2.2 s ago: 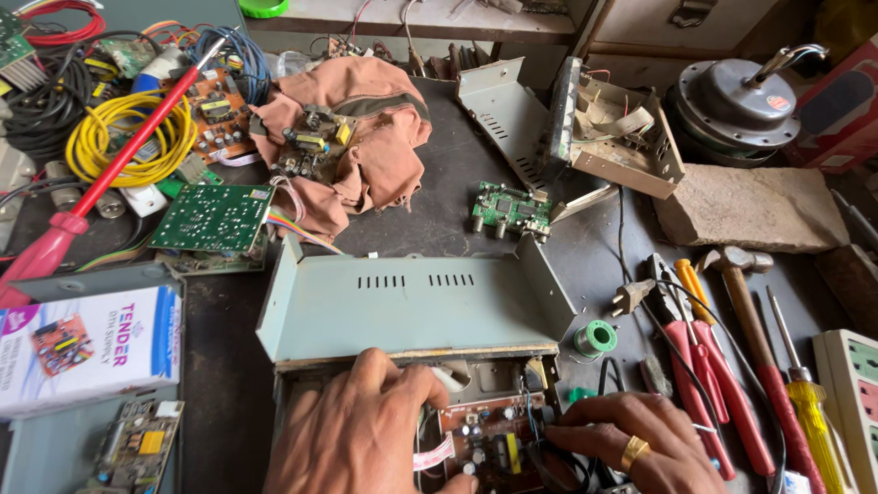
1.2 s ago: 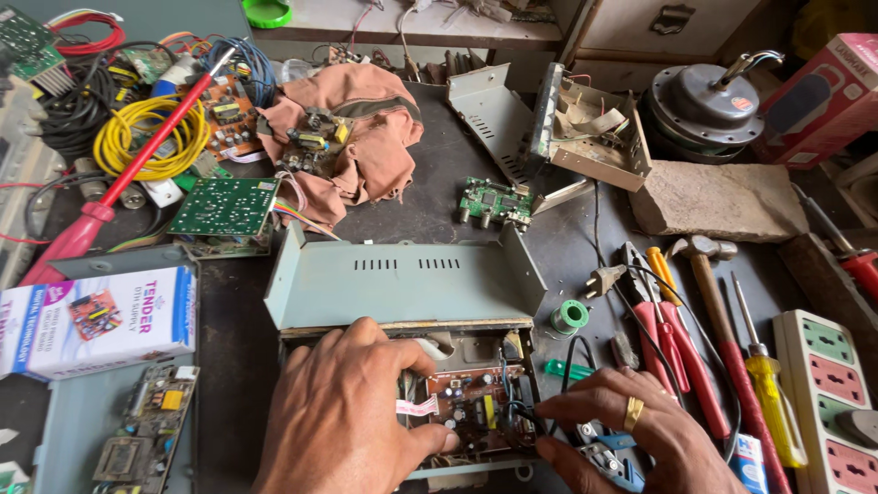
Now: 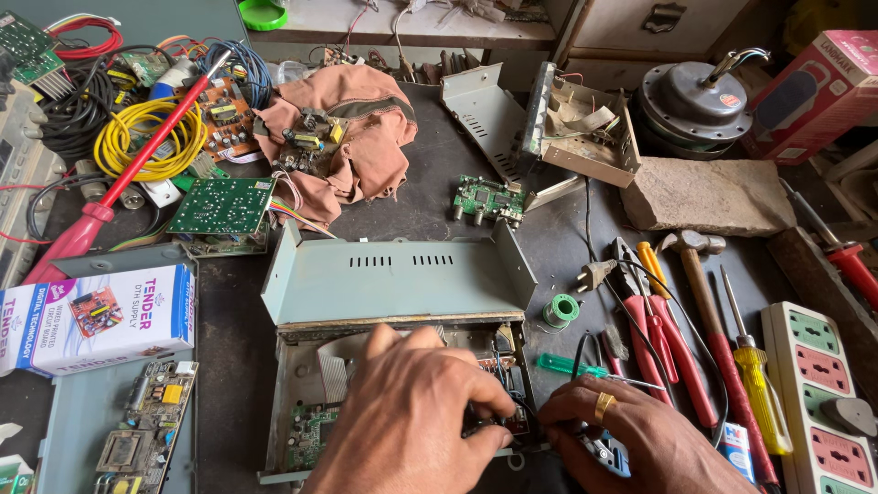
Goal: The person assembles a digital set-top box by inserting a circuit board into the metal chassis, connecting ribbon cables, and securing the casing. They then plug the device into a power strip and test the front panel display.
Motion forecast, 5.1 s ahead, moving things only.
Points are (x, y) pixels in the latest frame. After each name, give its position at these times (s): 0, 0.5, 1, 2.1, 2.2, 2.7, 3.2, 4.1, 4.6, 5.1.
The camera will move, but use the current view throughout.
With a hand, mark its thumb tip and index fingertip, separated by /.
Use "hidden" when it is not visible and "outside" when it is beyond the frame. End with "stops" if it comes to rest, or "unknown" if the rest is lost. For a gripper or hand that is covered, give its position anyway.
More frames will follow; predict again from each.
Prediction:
left hand: (499, 446)/(497, 425) (488, 438)/(501, 425) (490, 398)/(502, 378) (489, 391)/(502, 360) (481, 394)/(502, 362) (514, 393)/(510, 365) (509, 391)/(512, 365) (498, 398)/(490, 361) (520, 392)/(516, 374) (506, 393)/(501, 372)
right hand: (562, 453)/(545, 427) (582, 459)/(562, 428) (576, 440)/(569, 417) (528, 412)/(529, 328) (529, 407)/(526, 329) (560, 406)/(556, 362) (568, 392)/(564, 367) (550, 391)/(554, 388) (543, 385)/(544, 406) (548, 407)/(545, 383)

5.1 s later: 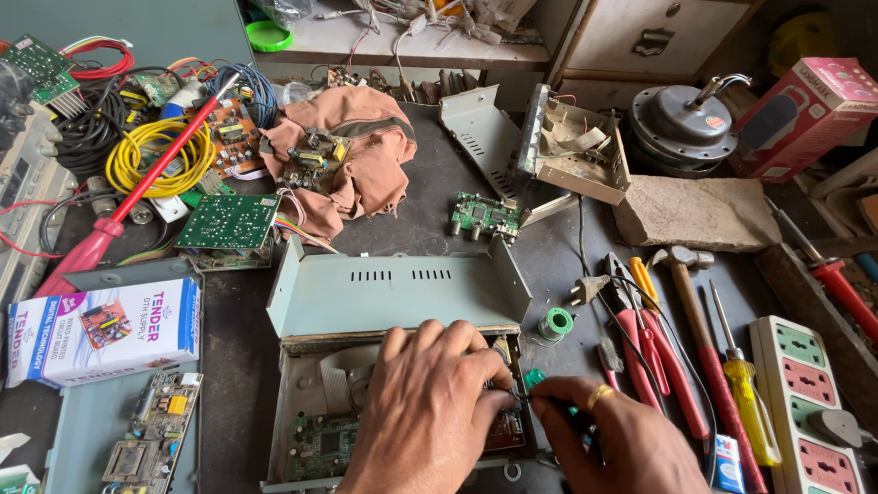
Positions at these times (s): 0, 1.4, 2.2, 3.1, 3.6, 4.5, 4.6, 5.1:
black power cord with plug: (667, 318) (668, 321) (669, 321) (667, 322) (670, 322) (677, 324) (681, 323) (652, 294)
left hand: (503, 404)/(498, 384) (498, 407)/(492, 360) (495, 405)/(486, 377) (494, 397)/(494, 386) (489, 403)/(484, 403) (499, 410)/(499, 394) (506, 406)/(507, 385) (498, 406)/(495, 396)
right hand: (544, 418)/(540, 395) (532, 406)/(537, 419) (524, 423)/(529, 395) (521, 402)/(515, 387) (523, 395)/(515, 383) (513, 384)/(509, 383) (514, 381)/(510, 383) (647, 338)/(632, 330)

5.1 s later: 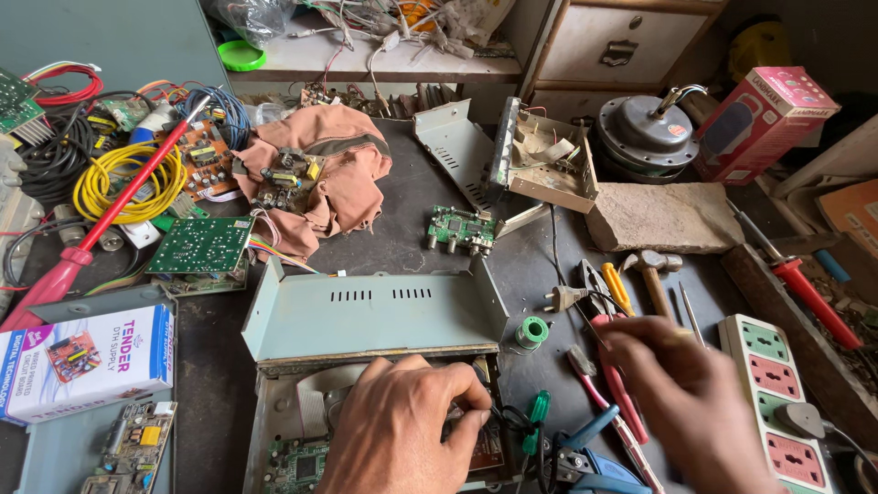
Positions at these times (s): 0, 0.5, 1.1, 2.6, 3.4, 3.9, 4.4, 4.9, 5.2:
black power cord with plug: (617, 305) (649, 333) (638, 330) (640, 337) stops
blue-handled wire cutter: (590, 450) (590, 450) (617, 459) (535, 449) (532, 449) (530, 450) (533, 445) (614, 400) (594, 422)
left hand: (474, 423)/(472, 413) (471, 429)/(471, 411) (468, 424)/(475, 406) (472, 426)/(477, 408) (472, 423)/(478, 405) (468, 422)/(480, 400) (454, 394)/(459, 379) (439, 472)/(440, 447) (474, 427)/(447, 414)
right hand: (617, 346)/(604, 338) (605, 457)/(592, 415) (630, 470)/(619, 434) (512, 462)/(521, 439) (502, 476)/(520, 437) (502, 450)/(513, 424) (509, 451)/(521, 442) (600, 409)/(612, 402) (531, 407)/(539, 361)

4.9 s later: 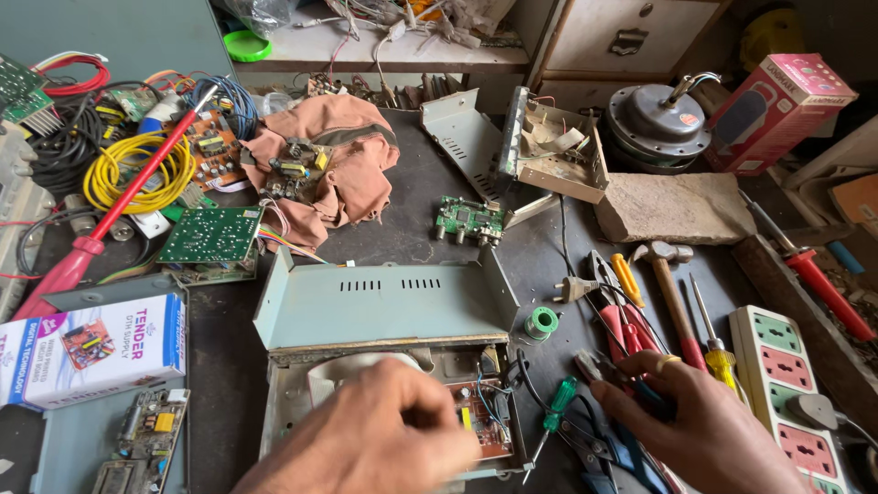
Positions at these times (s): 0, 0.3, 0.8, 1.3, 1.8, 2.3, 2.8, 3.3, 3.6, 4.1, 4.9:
blue-handled wire cutter: (624, 388) (607, 406) (613, 465) (599, 442) (648, 446) stops
left hand: (450, 457)/(450, 433) (484, 414)/(456, 401) (477, 406)/(478, 387) (476, 398)/(474, 391) (482, 404)/(470, 384) (499, 455)/(510, 399) (495, 445)/(510, 405) (493, 438)/(512, 381) (495, 421)/(498, 401) (492, 420)/(487, 412) (514, 455)/(530, 441)
right hand: (608, 398)/(620, 392) (539, 396)/(548, 350) (591, 483)/(574, 450) (566, 431)/(566, 416) (542, 466)/(557, 450) (539, 467)/(547, 441) (534, 452)/(542, 417) (550, 443)/(547, 420) (541, 434)/(551, 426) (557, 455)/(574, 446) (552, 463)/(575, 449)

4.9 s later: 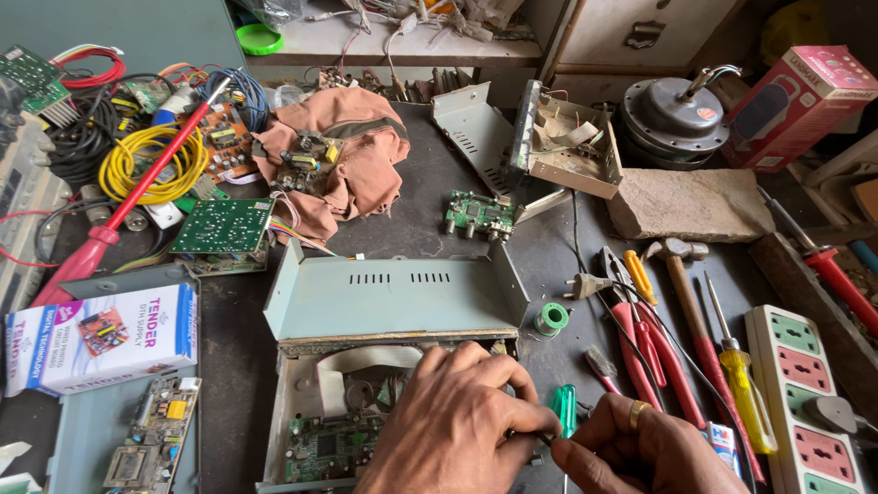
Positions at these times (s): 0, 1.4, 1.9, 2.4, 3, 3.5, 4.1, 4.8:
grey vented metal set-top box cover: (397, 296) (397, 296) (397, 296) (397, 296) (393, 284) (392, 252) (426, 348) (423, 352)
set-top box metal chassis: (398, 412) (398, 412) (398, 412) (398, 412) (398, 412) (398, 412) (447, 415) (471, 403)
black power cord with plug: (663, 321) (667, 322) (663, 324) (666, 324) (667, 322) (669, 323) (680, 336) (661, 316)
left hand: (526, 449)/(542, 435) (514, 466)/(521, 452) (501, 476)/(506, 453) (291, 278)/(262, 258) (288, 308)/(265, 300) (271, 313)/(286, 298) (294, 434)/(318, 352) (321, 457)/(313, 378)
right hand: (563, 459)/(587, 446) outside (541, 483)/(533, 464) (543, 446)/(533, 423) (528, 434)/(530, 412) (527, 421)/(527, 392) (553, 372)/(567, 358) (676, 340)/(688, 324)

